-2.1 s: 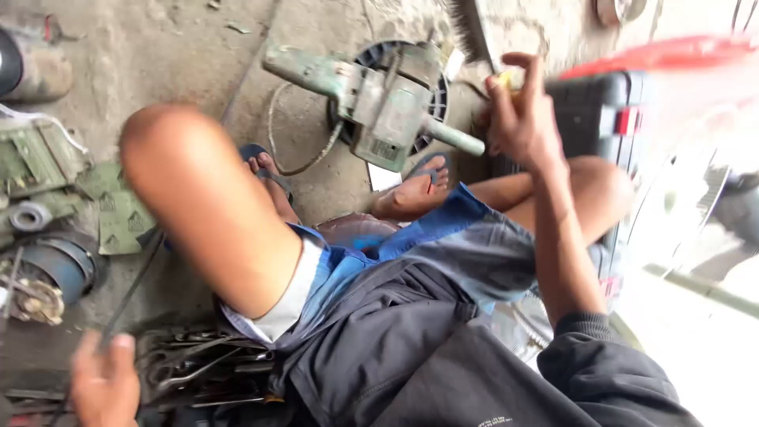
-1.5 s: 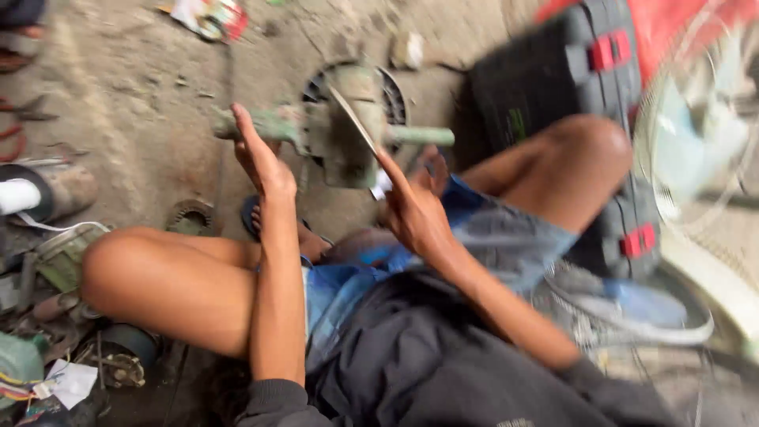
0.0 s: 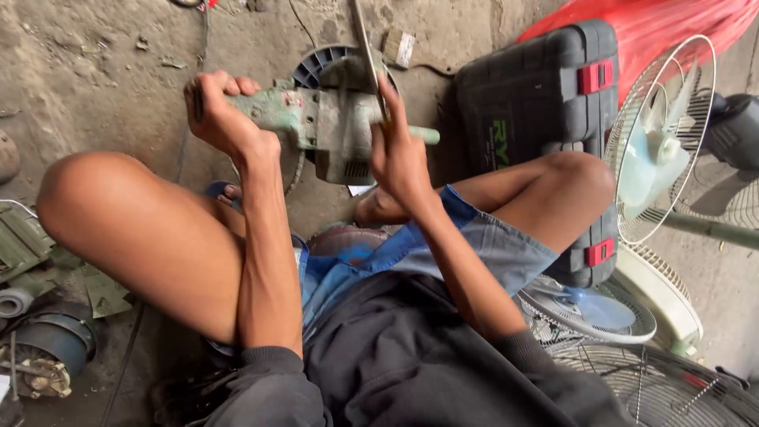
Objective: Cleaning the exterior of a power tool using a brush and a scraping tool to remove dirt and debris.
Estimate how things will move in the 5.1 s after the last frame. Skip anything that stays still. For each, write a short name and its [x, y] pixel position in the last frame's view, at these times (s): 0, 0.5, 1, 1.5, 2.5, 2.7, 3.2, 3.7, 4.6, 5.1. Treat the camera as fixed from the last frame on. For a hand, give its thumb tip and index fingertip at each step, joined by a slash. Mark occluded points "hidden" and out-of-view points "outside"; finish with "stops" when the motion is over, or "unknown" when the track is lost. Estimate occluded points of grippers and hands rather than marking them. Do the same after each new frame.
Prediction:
green power drill: [338, 122] [341, 118] [338, 117] [330, 129] [332, 126] [334, 127] [336, 122] [336, 112] [331, 99] [332, 118]
wire brush with yellow handle: [370, 65] [366, 68] [364, 84] [377, 143] [378, 174] [373, 65] [377, 61] [369, 64] [332, 63] [340, 121]
left hand: [217, 85]/[221, 98] [208, 79]/[216, 91] [202, 69]/[215, 84] [204, 65]/[215, 77] [212, 61]/[217, 69] [206, 55]/[212, 63] [214, 58]/[221, 66] [210, 43]/[221, 56] [221, 70]/[226, 90] [220, 82]/[224, 99]
right hand: [380, 133]/[383, 79] [369, 115]/[378, 64] [369, 143]/[375, 99] [380, 197]/[381, 164] [389, 223]/[390, 187] [374, 99]/[378, 54] [378, 101]/[382, 57] [383, 137]/[386, 90] [338, 123]/[339, 80] [353, 187]/[355, 137]

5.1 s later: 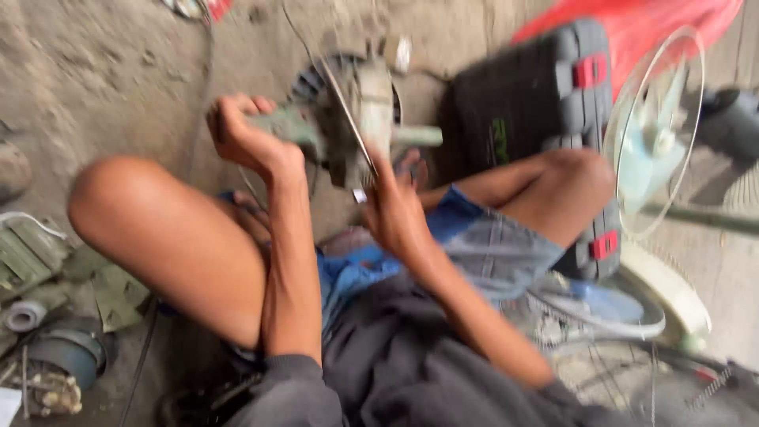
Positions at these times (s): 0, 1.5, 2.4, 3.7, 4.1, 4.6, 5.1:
wire brush with yellow handle: [353, 130] [359, 168] [376, 169] [484, 85] [457, 86] [460, 79] [475, 66]
left hand: [240, 100]/[244, 117] [241, 99]/[241, 118] [247, 115]/[252, 123] [215, 107]/[210, 103] [387, 173]/[345, 115] [432, 226]/[429, 187] [331, 115]/[294, 96]
right hand: [369, 194]/[369, 145] [377, 223]/[374, 185] [396, 226]/[397, 182] [469, 128]/[497, 90] [452, 120]/[474, 93] [456, 116]/[475, 88] [449, 99]/[478, 77]

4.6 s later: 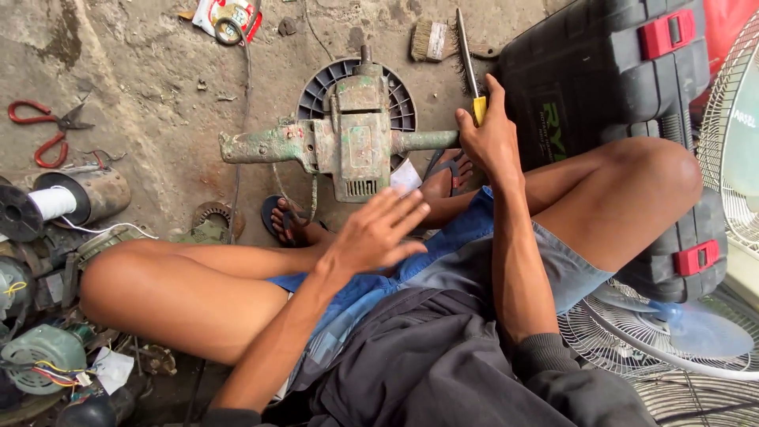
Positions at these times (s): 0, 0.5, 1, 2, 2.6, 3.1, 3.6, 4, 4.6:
green power drill: [356, 139] [347, 143] [345, 138] [341, 148] [348, 146] [348, 149] [347, 152] [342, 145] [343, 152]
wire brush with yellow handle: [470, 71] [482, 56] [397, 143] [398, 158] [409, 169] [406, 165] [397, 159] [406, 184] [389, 159]
left hand: [426, 248]/[426, 204] [311, 143]/[279, 127] [327, 160]/[290, 166] [322, 157]/[286, 173] [328, 148]/[287, 169] [317, 137]/[291, 157] [311, 141]/[287, 156] [307, 137]/[284, 137] [324, 110]/[315, 92]
right hand: [465, 117]/[492, 78] [451, 100]/[491, 66] [424, 204]/[410, 160] [434, 208]/[419, 172] [428, 226]/[422, 184] [421, 211]/[418, 169] [410, 201]/[407, 158] [419, 241]/[421, 198] [402, 217]/[403, 178]

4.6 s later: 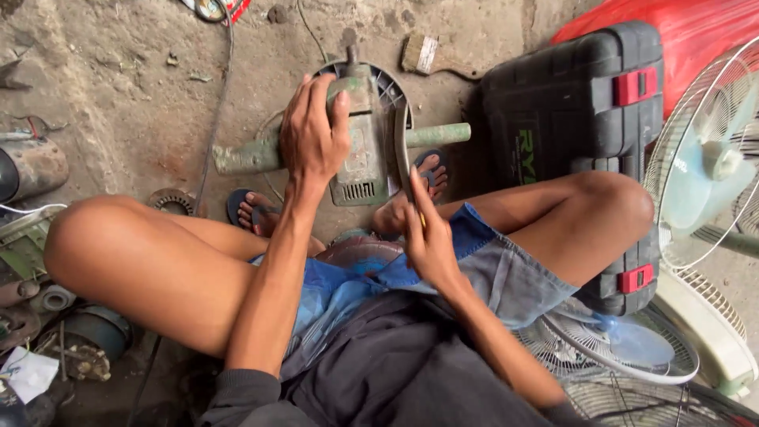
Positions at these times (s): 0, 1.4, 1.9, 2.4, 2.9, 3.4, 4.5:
wire brush with yellow handle: [402, 154] [405, 194] [404, 197] [406, 188] [401, 183] [402, 177] [442, 174]
left hand: [342, 96]/[333, 78] [324, 99]/[332, 86] [320, 98]/[332, 89] [308, 93]/[320, 80] [314, 95]/[333, 83] [318, 98]/[329, 84] [341, 113]/[341, 92]
right hand: [409, 212]/[413, 174] [412, 251]/[418, 211] [413, 258]/[419, 215] [414, 251]/[421, 210] [414, 247]/[417, 203] [417, 242]/[422, 200] [452, 228]/[453, 192]

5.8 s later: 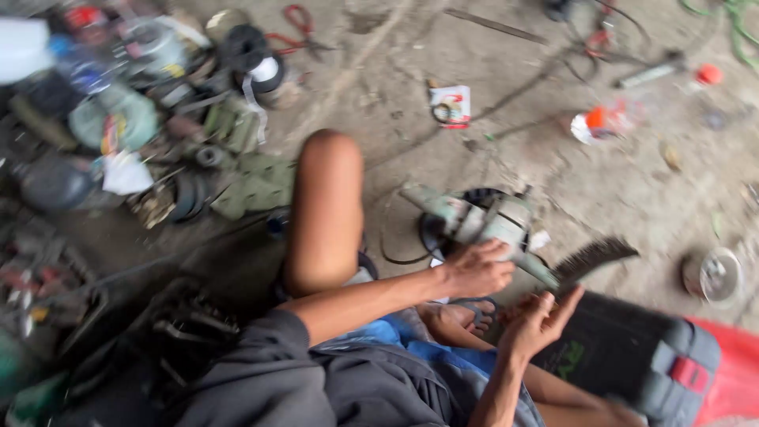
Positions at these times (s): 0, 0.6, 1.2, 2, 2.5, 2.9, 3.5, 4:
green power drill: [489, 225] [507, 206] [496, 212] [511, 235] stops
wire brush with yellow handle: [587, 261] [577, 236] [576, 226] [595, 223] [601, 258] [600, 277] [589, 287] [578, 295]
silver metal socket rod: hidden hidden hidden hidden hidden [220, 351] [180, 396] [242, 283]
left hand: [501, 272]/[496, 275] [518, 252]/[518, 245] [538, 257]/[551, 239] [320, 286]/[304, 304] [223, 339]/[217, 337] [238, 358]/[219, 358] [171, 399]/[160, 385] [224, 252]/[261, 230]
right hand: [549, 296]/[583, 286] [552, 266]/[575, 256] [572, 253]/[592, 239] [589, 266]/[608, 253] [585, 282]/[611, 270] [581, 290]/[610, 285] [584, 305]/[606, 290] [566, 290]/[587, 284]

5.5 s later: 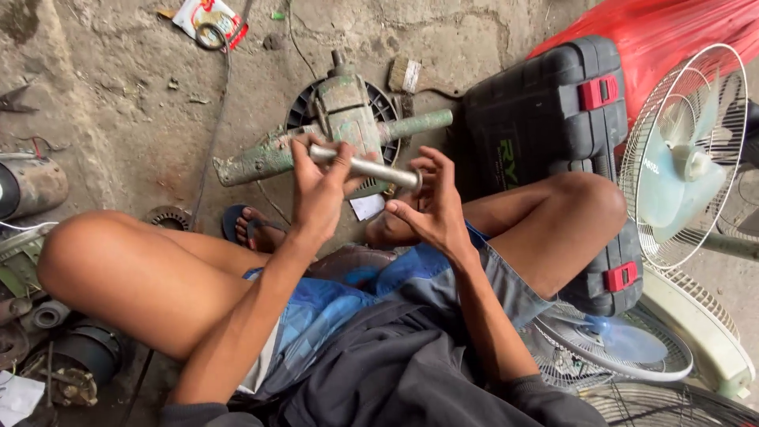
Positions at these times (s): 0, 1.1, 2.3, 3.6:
green power drill: [344, 128] [341, 147] stops
silver metal socket rod: [365, 167] [376, 148] [385, 184] [390, 198]
left hand: [344, 141]/[321, 143] [323, 115]/[306, 93] [328, 122]/[309, 97] [327, 119]/[308, 95]
right hand: [384, 204]/[422, 149] [386, 186]/[384, 147] [397, 226]/[391, 180] [402, 240]/[395, 200]

